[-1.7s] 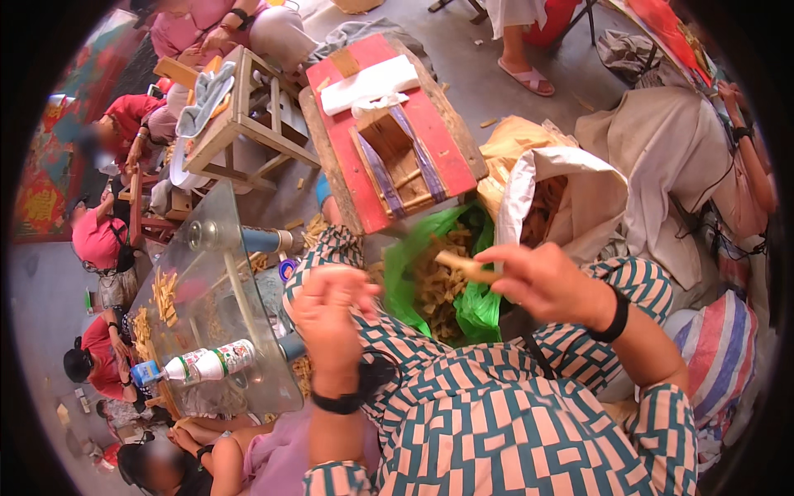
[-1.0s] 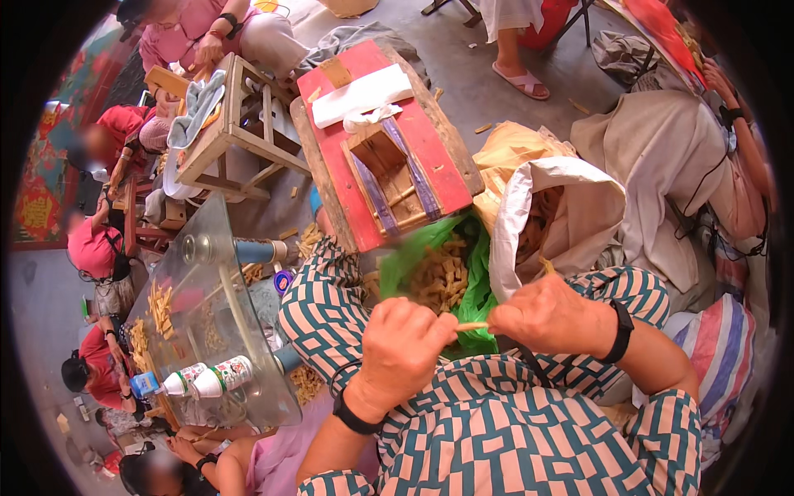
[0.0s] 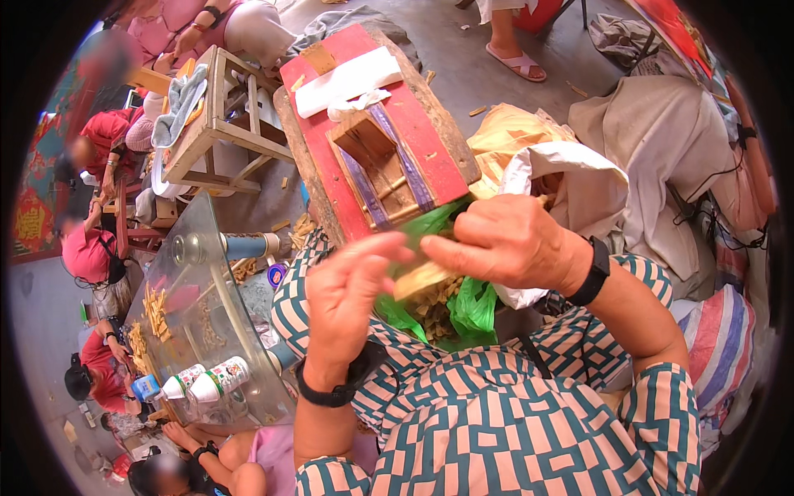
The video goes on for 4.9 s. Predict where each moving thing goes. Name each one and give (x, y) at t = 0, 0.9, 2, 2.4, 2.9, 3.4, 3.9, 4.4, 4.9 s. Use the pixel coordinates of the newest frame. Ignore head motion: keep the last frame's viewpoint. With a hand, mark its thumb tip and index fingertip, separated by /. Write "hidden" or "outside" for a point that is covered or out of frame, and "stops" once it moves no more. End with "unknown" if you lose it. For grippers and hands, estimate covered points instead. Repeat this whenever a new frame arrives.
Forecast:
long pale yellow strip: (422, 278) (502, 371) (442, 336) (456, 306) (444, 318) (463, 323) (425, 228) (409, 150) (432, 289)
left hand: (380, 252)/(398, 240) outside (421, 337)/(426, 330) (443, 338)/(444, 332) (410, 315)/(410, 312) (452, 339)/(456, 303) (397, 257)/(398, 237) (339, 192)/(335, 182) (418, 291)/(437, 297)
right hand: (462, 259)/(442, 242) outside (462, 334)/(456, 343) (460, 310)/(450, 289) (468, 317)/(452, 287) (473, 329)/(488, 324) (466, 218)/(459, 212) (439, 154)/(454, 151) (450, 272)/(440, 263)

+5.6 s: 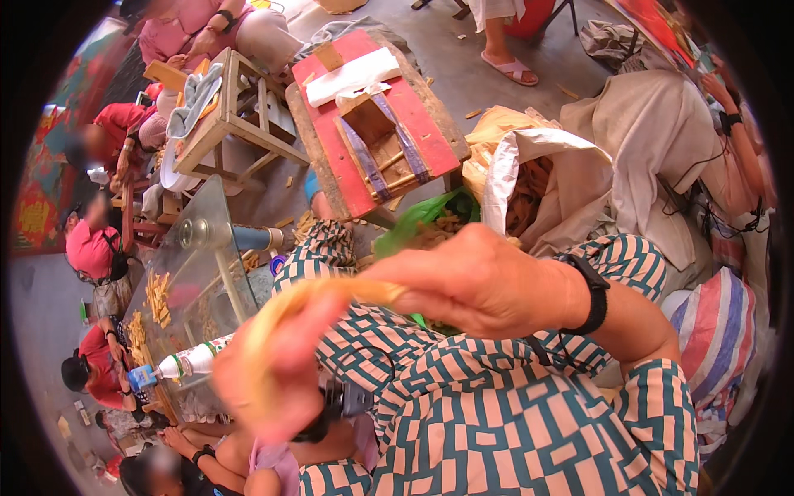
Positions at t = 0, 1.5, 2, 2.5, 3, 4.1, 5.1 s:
long pale yellow strip: (310, 293) (437, 272) (425, 274) (433, 275) (444, 270) (425, 239) (441, 306)
left hand: (247, 453)/(286, 431) (428, 292)/(427, 285) (393, 275)/(391, 255) (391, 269)/(403, 272) (424, 277)/(423, 266) (407, 267)/(424, 274) (423, 296)/(425, 283)
right hand: (393, 309)/(386, 285) (434, 281)/(414, 240) (461, 285)/(471, 279) (476, 283)/(481, 278) (475, 269)/(479, 265) (446, 213)/(427, 189) (464, 298)/(459, 304)

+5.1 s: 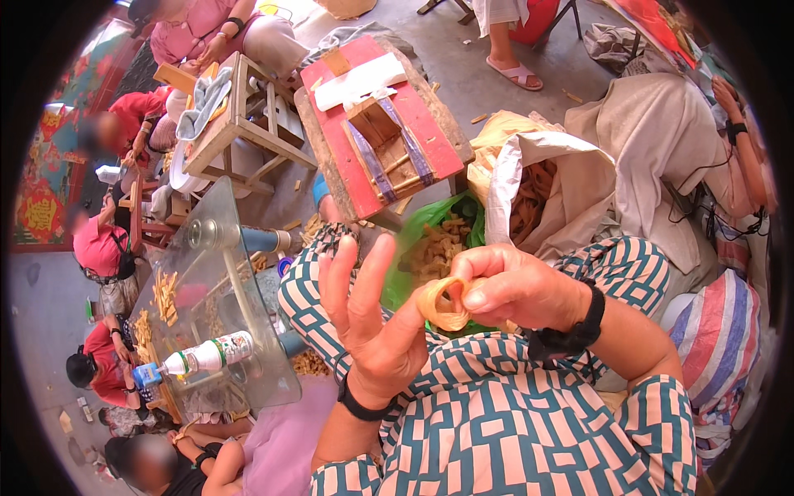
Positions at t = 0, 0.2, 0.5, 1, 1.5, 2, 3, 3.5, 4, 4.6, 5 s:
long pale yellow strip: (443, 304) (446, 282) (440, 279) (431, 270) (457, 298) (386, 140) (397, 292) (449, 285) (443, 299) (444, 280) (439, 288)
left hand: (426, 295)/(427, 281) (415, 293)/(414, 280) (444, 295)/(435, 284) (390, 270)/(398, 266) (435, 298)/(437, 291) (358, 156)/(359, 151) (326, 366)/(367, 358) (461, 326)/(460, 312) (414, 294)/(426, 284) (446, 303)/(444, 300) (391, 287)/(398, 283)
right hand: (465, 296)/(461, 302) (460, 280)/(453, 276) (448, 286)/(419, 253) (464, 280)/(459, 270) (486, 297)/(489, 290) (415, 131)/(428, 130) (462, 250)/(444, 235) (456, 292)/(459, 311) (451, 284)/(446, 294) (445, 286)/(427, 253) (472, 294)/(482, 285)

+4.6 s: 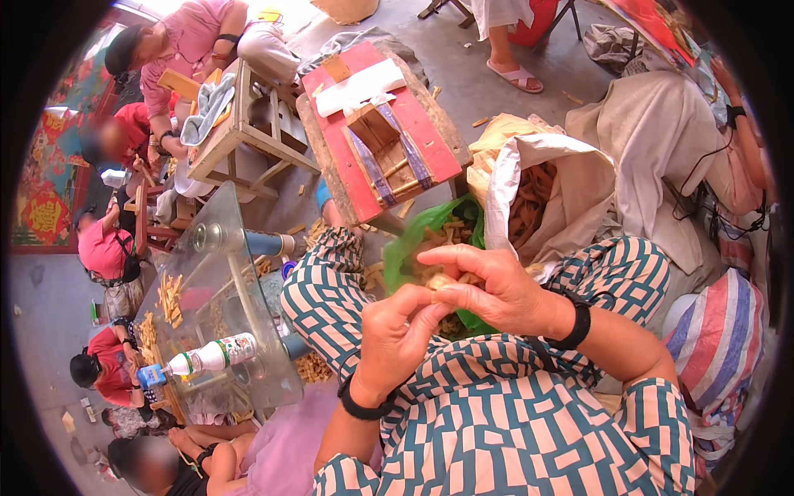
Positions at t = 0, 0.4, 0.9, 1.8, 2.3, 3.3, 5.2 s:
long pale yellow strip: (440, 283) (436, 291) (463, 310) (428, 177) (408, 270) (429, 306) (404, 177)
left hand: (443, 306)/(441, 302) (388, 291)/(396, 286) (437, 322)/(442, 306) (370, 216)/(370, 200) (325, 315)/(357, 331) (411, 296)/(411, 285) (377, 199)/(379, 192)
right hand: (441, 288)/(423, 256) (468, 296)/(478, 287) (498, 306)/(502, 302) (464, 177)/(450, 169) (466, 236)/(464, 226) (441, 295)/(439, 291) (431, 166)/(447, 165)

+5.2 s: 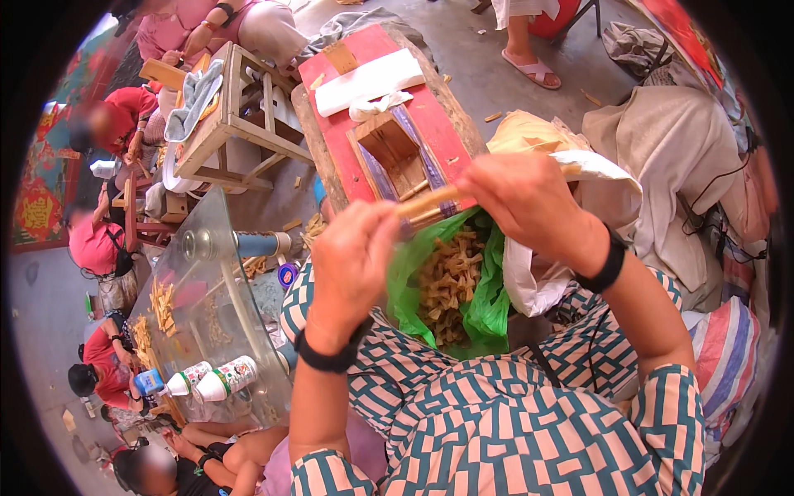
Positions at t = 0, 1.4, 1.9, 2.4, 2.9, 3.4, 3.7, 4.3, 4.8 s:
long pale yellow strip: (428, 201) (457, 331) (458, 358) (463, 329) (447, 331) (453, 325) (480, 357) (402, 161) (490, 241)
left hand: (394, 224)/(396, 215) (466, 367)/(458, 355) (441, 346)/(445, 339) (455, 347)/(445, 332) (425, 324)/(417, 318) (411, 333)/(403, 296) (452, 365)/(456, 352) (371, 180)/(372, 176) (385, 265)/(411, 255)
right hand: (463, 192)/(480, 192) (472, 344)/(466, 361) (479, 343)/(475, 351) (473, 337)/(446, 310) (469, 340)/(444, 298) (491, 333)/(504, 327) (508, 353)/(517, 347) (447, 154)/(448, 152) (512, 237)/(512, 234)

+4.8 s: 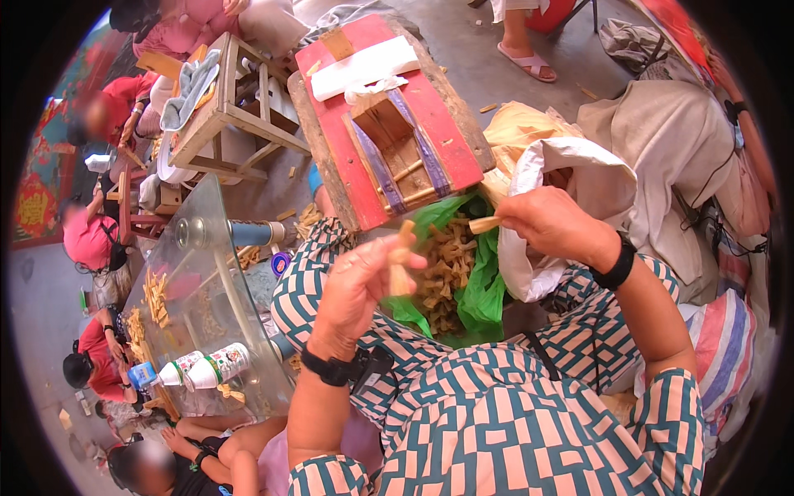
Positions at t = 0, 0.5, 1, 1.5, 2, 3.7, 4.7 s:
short knotted yellow piece: (402, 259) (420, 296) (396, 272) hidden hidden hidden hidden
tangled bunch of yellow strips: (556, 180) (556, 180) (556, 180) (556, 180) (545, 202) hidden (553, 263)
left hand: (379, 246)/(405, 237) (419, 312)/(418, 288) (382, 273)/(381, 259) (405, 268)/(406, 267) (415, 272)/(415, 269) (464, 286)/(465, 271) (461, 313)/(463, 298)
right hand: (506, 220)/(506, 217) (433, 253)/(416, 231) (544, 232)/(538, 229) (560, 205)/(559, 202) (520, 218)/(521, 203) unknown

